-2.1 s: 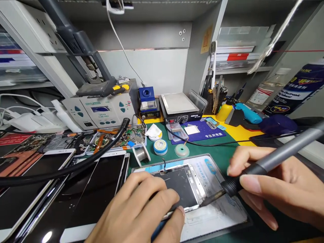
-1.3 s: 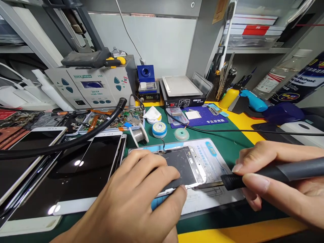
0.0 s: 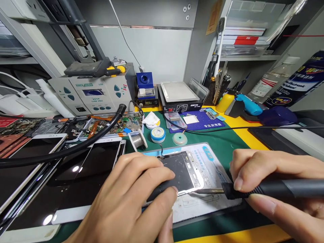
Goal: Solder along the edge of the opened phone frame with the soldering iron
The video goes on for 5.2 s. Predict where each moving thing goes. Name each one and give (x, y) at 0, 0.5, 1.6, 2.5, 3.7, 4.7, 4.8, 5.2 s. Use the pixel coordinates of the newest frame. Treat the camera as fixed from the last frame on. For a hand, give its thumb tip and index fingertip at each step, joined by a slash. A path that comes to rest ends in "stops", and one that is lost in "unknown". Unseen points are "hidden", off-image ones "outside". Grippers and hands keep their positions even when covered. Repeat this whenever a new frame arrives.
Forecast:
dark gray soldering iron: (263, 162) (268, 138) (260, 174) (265, 186) (278, 191) (283, 217) (284, 217) (291, 198)
opened phone screen frame: (167, 175) (168, 175) (165, 178) (165, 180) (162, 179) (161, 179) (161, 178) (160, 176)
left hand: (162, 200)/(172, 194) (154, 194)/(171, 187) (166, 190)/(179, 170) (165, 192)/(179, 170) (165, 190)/(177, 167) (163, 190)/(175, 167) stops

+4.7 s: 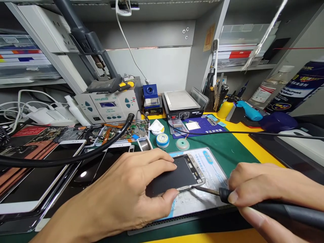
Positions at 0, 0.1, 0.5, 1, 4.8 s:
dark gray soldering iron: (263, 207) (264, 206) (268, 190) (268, 180) hidden
left hand: (168, 187)/(177, 168) (168, 187)/(178, 167) (167, 185)/(177, 167) (168, 185)/(175, 168) (133, 151)/(136, 154)
right hand: (238, 196)/(235, 204) (239, 194)/(236, 202) (240, 185)/(240, 190) (237, 177)/(237, 184) unknown

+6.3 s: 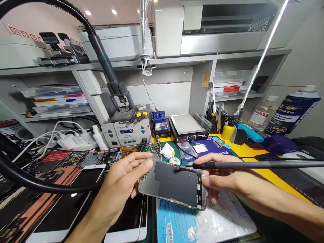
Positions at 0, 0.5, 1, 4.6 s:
dark gray soldering iron: (246, 165) (250, 166) (251, 164) (279, 167)
opened phone screen frame: (172, 184) (182, 171) (189, 166) (201, 160)
left hand: (155, 158)/(152, 156) (166, 169)/(168, 171) (179, 186)/(172, 188) unknown
right hand: (201, 178)/(195, 165) (210, 170)/(205, 157) (214, 166)/(210, 154) (225, 165)/(217, 149)

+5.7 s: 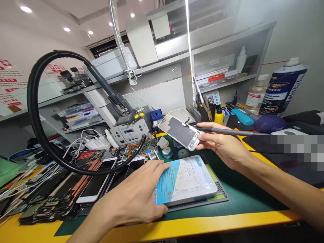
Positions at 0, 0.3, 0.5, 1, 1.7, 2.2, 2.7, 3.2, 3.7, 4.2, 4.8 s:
dark gray soldering iron: (233, 132) (238, 129) (240, 129) (244, 127) (242, 125) (242, 123) (240, 123) (241, 122) (239, 126) stops
opened phone screen frame: (179, 132) (182, 127) (182, 127) (187, 122) (189, 122) (192, 119) (192, 120) (193, 120) (187, 122) stops
flat blue and white box: (183, 180) (185, 180) (182, 177) (183, 190) (184, 198) (214, 175) (230, 191) (212, 189) stops
left hand: (162, 210)/(171, 168) (171, 209)/(173, 160) (179, 205)/(168, 160) (165, 173)/(184, 166) (183, 192)/(200, 203) (211, 215)/(209, 150) outside/(214, 163) (186, 179)/(180, 171) (163, 175)/(158, 173) (147, 151)/(142, 155) (149, 151)/(145, 156)
right hand: (196, 135)/(197, 125) (199, 130)/(199, 121) (200, 130)/(200, 121) (202, 126)/(203, 118) (207, 117)/(205, 117) (208, 116)/(206, 115) (209, 116)/(207, 115) (208, 116)/(207, 115) (205, 118)/(203, 117) stops

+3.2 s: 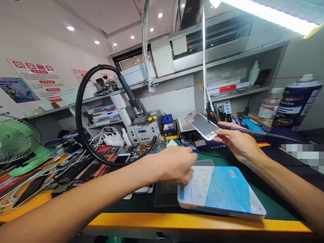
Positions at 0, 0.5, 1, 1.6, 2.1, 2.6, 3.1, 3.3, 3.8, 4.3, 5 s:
dark gray soldering iron: (249, 131) (247, 135) (247, 134) (247, 134) (246, 134) (247, 134) (241, 134) (235, 135) (224, 141) (232, 147) (217, 163)
opened phone screen frame: (202, 126) (197, 127) (197, 128) (197, 128) (197, 128) (197, 128) (192, 131) (187, 144) (184, 169) (180, 172) (177, 168)
flat blue and white box: (219, 190) (219, 190) (219, 190) (219, 190) (219, 189) (187, 174) (186, 179) stops
left hand: (194, 176)/(188, 170) (172, 173)/(167, 170) (157, 151)/(152, 154) (159, 151)/(155, 155) (192, 220)/(200, 176) (170, 199)/(175, 158) (164, 202)/(174, 167) (164, 200)/(165, 168) (169, 182)/(173, 160) (169, 181)/(168, 161) (169, 179)/(165, 161)
right hand: (217, 123)/(216, 123) (214, 125)/(213, 124) (214, 126)/(213, 124) (214, 126)/(213, 124) (213, 126)/(213, 124) (212, 131)/(213, 124) (208, 135)/(208, 126) (205, 142)/(202, 133) (198, 159)/(193, 151) (196, 151)/(194, 141) (199, 169)/(191, 157)

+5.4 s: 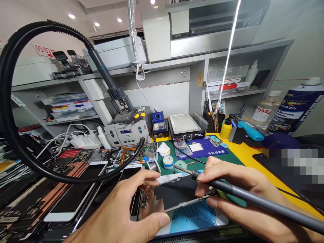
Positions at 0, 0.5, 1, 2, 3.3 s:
dark gray soldering iron: (240, 194) (238, 176) (238, 167) (248, 164) (253, 155)
opened phone screen frame: (173, 194) (176, 197) (176, 196) (181, 171) (185, 162)
left hand: (159, 211)/(156, 176) (159, 215)/(160, 177) (169, 214)/(164, 177) (159, 206)/(168, 192) (180, 193)/(177, 214)
right hand: (209, 196)/(199, 185) (204, 178)/(200, 163) (199, 162)/(198, 148) (202, 157)/(201, 145) (207, 152)/(204, 140)

